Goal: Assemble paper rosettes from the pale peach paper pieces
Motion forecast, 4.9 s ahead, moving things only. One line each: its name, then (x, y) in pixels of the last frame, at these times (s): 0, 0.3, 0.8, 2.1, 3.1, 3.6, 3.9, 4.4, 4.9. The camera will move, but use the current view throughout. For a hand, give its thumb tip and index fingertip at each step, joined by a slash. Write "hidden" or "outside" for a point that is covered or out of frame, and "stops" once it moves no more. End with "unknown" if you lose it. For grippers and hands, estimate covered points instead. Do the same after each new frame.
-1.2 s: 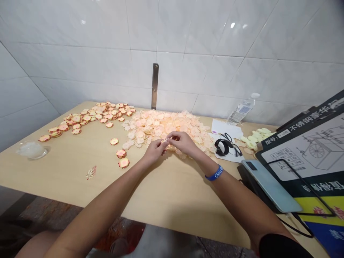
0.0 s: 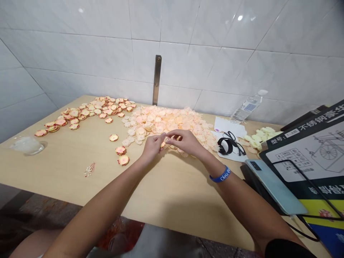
red-edged cream paper rosette: (163, 145) (170, 142) (166, 143) (170, 141) (165, 144) (177, 152) stops
left hand: (167, 131)/(161, 146) (171, 136)/(166, 144) (170, 139)/(166, 146) (171, 136)/(164, 146) (170, 137)/(166, 142) (177, 144)/(168, 158) (180, 154)/(183, 146) (173, 143)/(172, 147) (169, 139)/(168, 142)
right hand: (166, 140)/(165, 139) (172, 133)/(175, 139) (180, 128)/(176, 124) (173, 133)/(175, 137) (186, 136)/(177, 134) (174, 153)/(179, 159) (180, 153)/(184, 159) (177, 152)/(181, 162) (175, 151)/(179, 158)

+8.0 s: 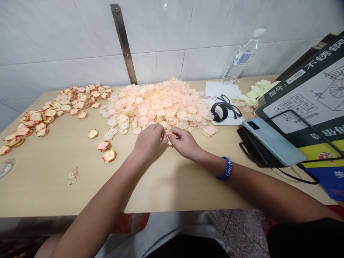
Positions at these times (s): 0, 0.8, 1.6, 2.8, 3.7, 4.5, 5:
red-edged cream paper rosette: (169, 140) (177, 142) (173, 136) (170, 139) (170, 138) (174, 135) (175, 137)
left hand: (163, 135)/(163, 138) (156, 124)/(154, 126) (169, 130)/(170, 130) (165, 135)/(164, 138) (163, 134)/(163, 136) (168, 132)/(169, 133) (166, 136)/(165, 140)
right hand: (168, 135)/(174, 141) (172, 137)/(180, 145) (172, 131)/(178, 139) (170, 135)/(175, 143) (167, 133)/(168, 135) (169, 133)/(175, 139) (170, 135)/(176, 142)

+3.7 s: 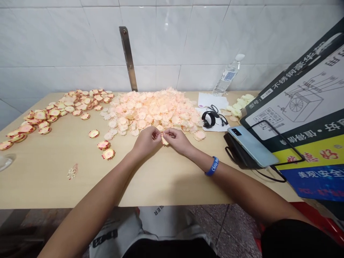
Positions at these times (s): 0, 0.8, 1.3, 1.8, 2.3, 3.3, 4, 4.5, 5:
red-edged cream paper rosette: (165, 140) (168, 137) (169, 139) (167, 139) (171, 136) (162, 147) (172, 144) (165, 157) hidden
left hand: (159, 137)/(158, 138) (163, 134)/(164, 136) (161, 138)/(161, 142) (160, 139)/(159, 142) (143, 120)/(138, 134) (149, 165)/(146, 151) (151, 161)/(145, 147) (112, 171)/(119, 157) (100, 166)/(103, 158)
right hand: (162, 136)/(163, 138) (164, 135)/(169, 141) (165, 138)/(170, 143) (163, 139)/(170, 146) (170, 138)/(168, 143) (161, 151)/(155, 145) (171, 144)/(165, 141) (165, 157)/(159, 151) unknown

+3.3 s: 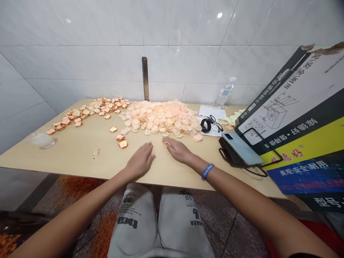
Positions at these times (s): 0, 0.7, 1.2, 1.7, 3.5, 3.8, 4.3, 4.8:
red-edged cream paper rosette: (166, 143) (175, 141) (168, 150) hidden hidden (159, 136) (175, 128) (176, 131)
left hand: (155, 154)/(153, 145) (156, 151)/(153, 142) (129, 150)/(134, 144) (119, 149)/(121, 145) (115, 180)/(117, 161) (127, 142)/(128, 126) (181, 123)/(180, 126) (181, 127)/(178, 132)
right hand: (165, 145)/(161, 142) (174, 140)/(169, 139) (168, 150)/(164, 147) unknown

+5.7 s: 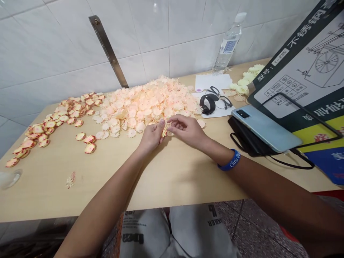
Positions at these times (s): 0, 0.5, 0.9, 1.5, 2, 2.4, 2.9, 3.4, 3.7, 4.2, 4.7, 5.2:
red-edged cream paper rosette: (165, 131) (171, 132) (169, 125) (174, 130) (170, 131) (163, 128) (160, 129) (167, 130) (172, 128) (172, 128) (159, 124) (159, 124)
pale peach paper piece: (168, 125) (173, 122) (194, 97) (173, 117) (191, 104) hidden hidden hidden hidden hidden hidden hidden
pale peach paper piece: hidden hidden hidden hidden hidden hidden hidden hidden (173, 121) (185, 110) (174, 114) hidden
left hand: (166, 117)/(161, 140) (171, 117)/(166, 136) (170, 123)/(171, 130) (178, 126)/(175, 123) (178, 128)/(174, 132) (169, 121)/(167, 127) (163, 119)/(162, 128) (167, 119)/(164, 136) (171, 119)/(165, 135) (174, 126)/(164, 138) (163, 117)/(163, 116) (160, 115)/(161, 126)
right hand: (167, 127)/(167, 125) (171, 116)/(177, 124) (196, 94)/(199, 103) (174, 116)/(175, 118) (197, 98)/(195, 100) (195, 106)/(184, 106) (192, 108)/(180, 107) (165, 128)/(165, 128) (173, 117)/(177, 123) (185, 107)/(190, 113) (177, 113)/(178, 114) (178, 110)/(177, 100)

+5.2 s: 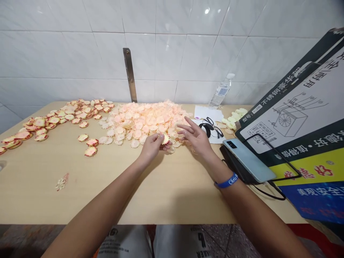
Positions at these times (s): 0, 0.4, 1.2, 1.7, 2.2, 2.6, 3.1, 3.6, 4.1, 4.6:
red-edged cream paper rosette: (165, 140) (172, 147) (174, 148) (174, 149) (176, 151) (176, 149) (175, 148) (174, 148) (174, 149) (175, 151)
left hand: (168, 132)/(167, 142) (172, 139)/(177, 141) (171, 143)/(173, 145) (170, 145)/(170, 146) (156, 134)/(156, 135) (164, 139)/(161, 148) (171, 139)/(171, 144) (170, 139)/(169, 147) (172, 144)/(174, 146) (156, 132)/(157, 135)
right hand: (183, 131)/(183, 123) (172, 141)/(172, 148) (175, 143)/(181, 151) (172, 144)/(176, 152) (177, 147)/(186, 154) (178, 144)/(185, 152) (177, 144)/(185, 151) (177, 144)/(185, 151) (176, 146)/(182, 152) (177, 147)/(186, 153)

